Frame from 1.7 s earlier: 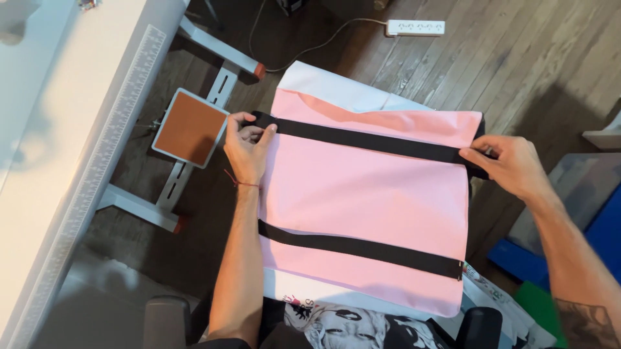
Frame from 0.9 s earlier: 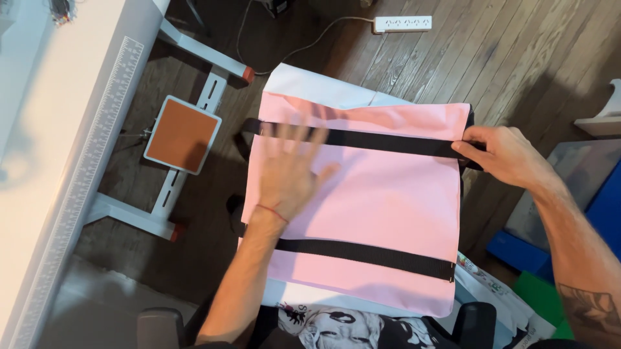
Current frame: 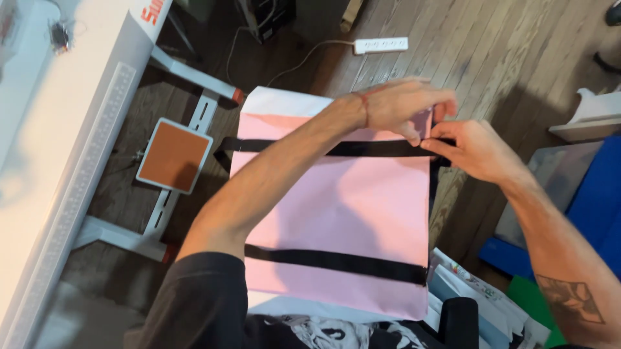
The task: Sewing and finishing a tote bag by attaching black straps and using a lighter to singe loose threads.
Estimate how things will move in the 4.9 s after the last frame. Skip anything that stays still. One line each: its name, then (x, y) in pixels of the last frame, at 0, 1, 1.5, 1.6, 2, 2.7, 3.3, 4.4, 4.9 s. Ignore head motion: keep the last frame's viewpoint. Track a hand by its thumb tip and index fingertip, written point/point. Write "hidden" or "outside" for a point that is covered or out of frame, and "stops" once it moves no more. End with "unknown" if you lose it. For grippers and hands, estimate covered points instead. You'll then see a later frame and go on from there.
pink, white and black tote bag with black straps: (336, 206) (333, 203) (397, 176) (365, 207) outside (242, 166) (233, 165) (253, 183) (253, 182)
small sewing pin: hidden hidden hidden hidden hidden hidden hidden (115, 52) (164, 121)
left hand: (416, 144)/(447, 115) (407, 133)/(416, 121) (416, 45)/(416, 18) (392, 65)/(406, 22) (101, 306)/(54, 282) (169, 124)/(165, 131) stops
right hand: (427, 143)/(432, 141) (421, 184)/(436, 180) (521, 116)/(532, 113) unknown

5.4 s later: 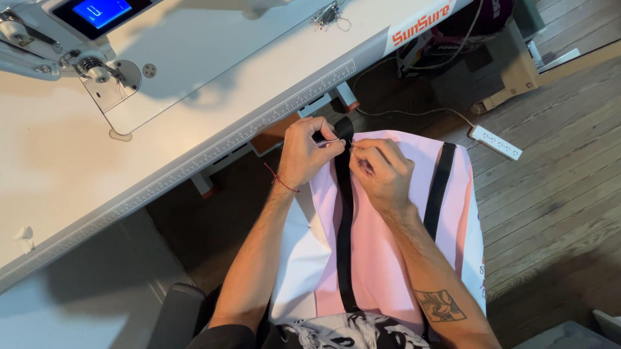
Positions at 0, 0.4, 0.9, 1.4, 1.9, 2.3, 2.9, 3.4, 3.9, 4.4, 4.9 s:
small sewing pin: (351, 144) (350, 144) (350, 145) (356, 143) (354, 145) (352, 147) (352, 149) (349, 152) (351, 153) (347, 153) (345, 157)
left hand: (340, 144)/(326, 143) (341, 145)/(327, 145) (343, 148)/(330, 147) (343, 148)/(330, 145) (343, 149)/(330, 148) (340, 153)/(331, 131) (341, 154)/(324, 133) (340, 155)/(321, 136) (339, 159)/(321, 139) (337, 157)/(316, 139) (334, 166)/(316, 139)
right hand: (352, 150)/(358, 152) (354, 151)/(359, 151) (356, 150)/(361, 150) (360, 149)/(361, 140) (363, 144)/(360, 139) (360, 147)/(358, 142) (358, 150)/(360, 141) (350, 156)/(358, 144) (356, 153)/(360, 146) (349, 158)/(357, 147) (350, 158)/(356, 149)

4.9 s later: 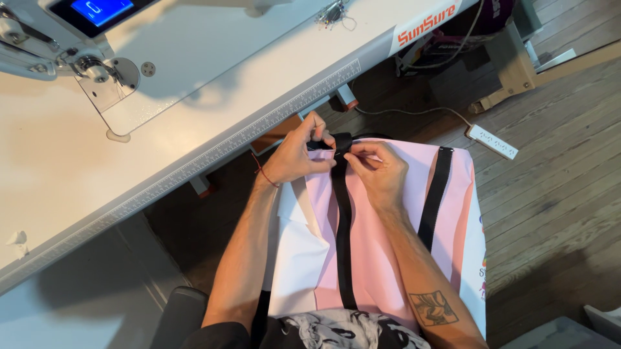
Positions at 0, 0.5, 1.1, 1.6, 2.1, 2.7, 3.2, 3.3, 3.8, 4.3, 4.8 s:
pink, white and black tote bag with black straps: (374, 230) (373, 229) (473, 237) (583, 308) (563, 289) (441, 255) (452, 265) (453, 262) (502, 269) (458, 255) (460, 262)
left hand: (334, 162)/(316, 135) (353, 143)/(327, 128) (413, 210)/(380, 189) (481, 119)/(475, 111) unknown
right hand: (350, 155)/(356, 146) (404, 148)/(413, 139) (588, 200)/(607, 204) outside (432, 298)/(439, 321) (355, 268)/(360, 264) (540, 300)/(589, 287) (524, 294)/(561, 275) (607, 302)/outside (581, 284)/(569, 287) (589, 278)/outside

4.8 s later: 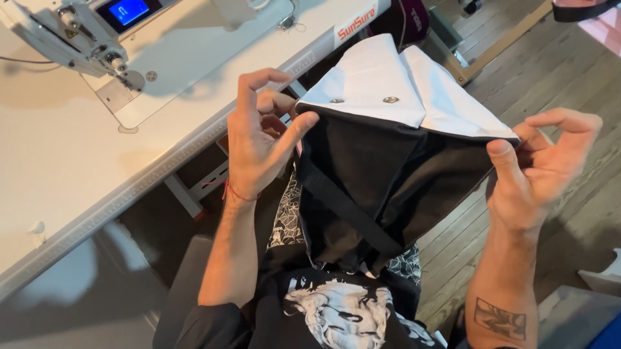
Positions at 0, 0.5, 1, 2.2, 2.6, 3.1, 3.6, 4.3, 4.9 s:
pink, white and black tote bag with black straps: (393, 150) (383, 161) (380, 162) (348, 173) (355, 160) (365, 166) (383, 154) (379, 172) (379, 173)
left hand: (316, 117)/(287, 86) (298, 155)/(305, 143) (313, 166)/(308, 162) (299, 176)/(290, 173) (287, 164)/(278, 160) (295, 168)/(291, 163) (283, 180)/(272, 179) (303, 166)/(295, 166) (302, 171)/(295, 172)
right hand: (490, 139)/(537, 127) (478, 140)/(514, 140) (472, 155)/(508, 151) (408, 151)/(416, 141) (418, 170)/(431, 173) (428, 179)/(436, 173) (462, 204)/(489, 199) (448, 185)/(464, 185) (454, 189)/(466, 188)

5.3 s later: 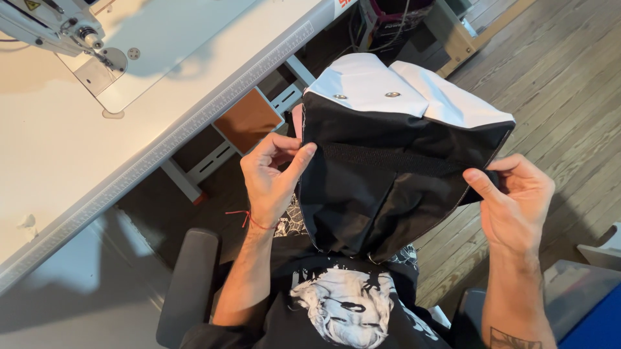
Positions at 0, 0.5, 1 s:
pink, white and black tote bag with black straps: (393, 155) (389, 155) (369, 167)
left hand: (310, 148)/(302, 150) (335, 151)/(296, 115) (468, 148)/(479, 133)
right hand: (469, 173)/(483, 174) (463, 173)/(478, 179) (447, 159)/(497, 142)

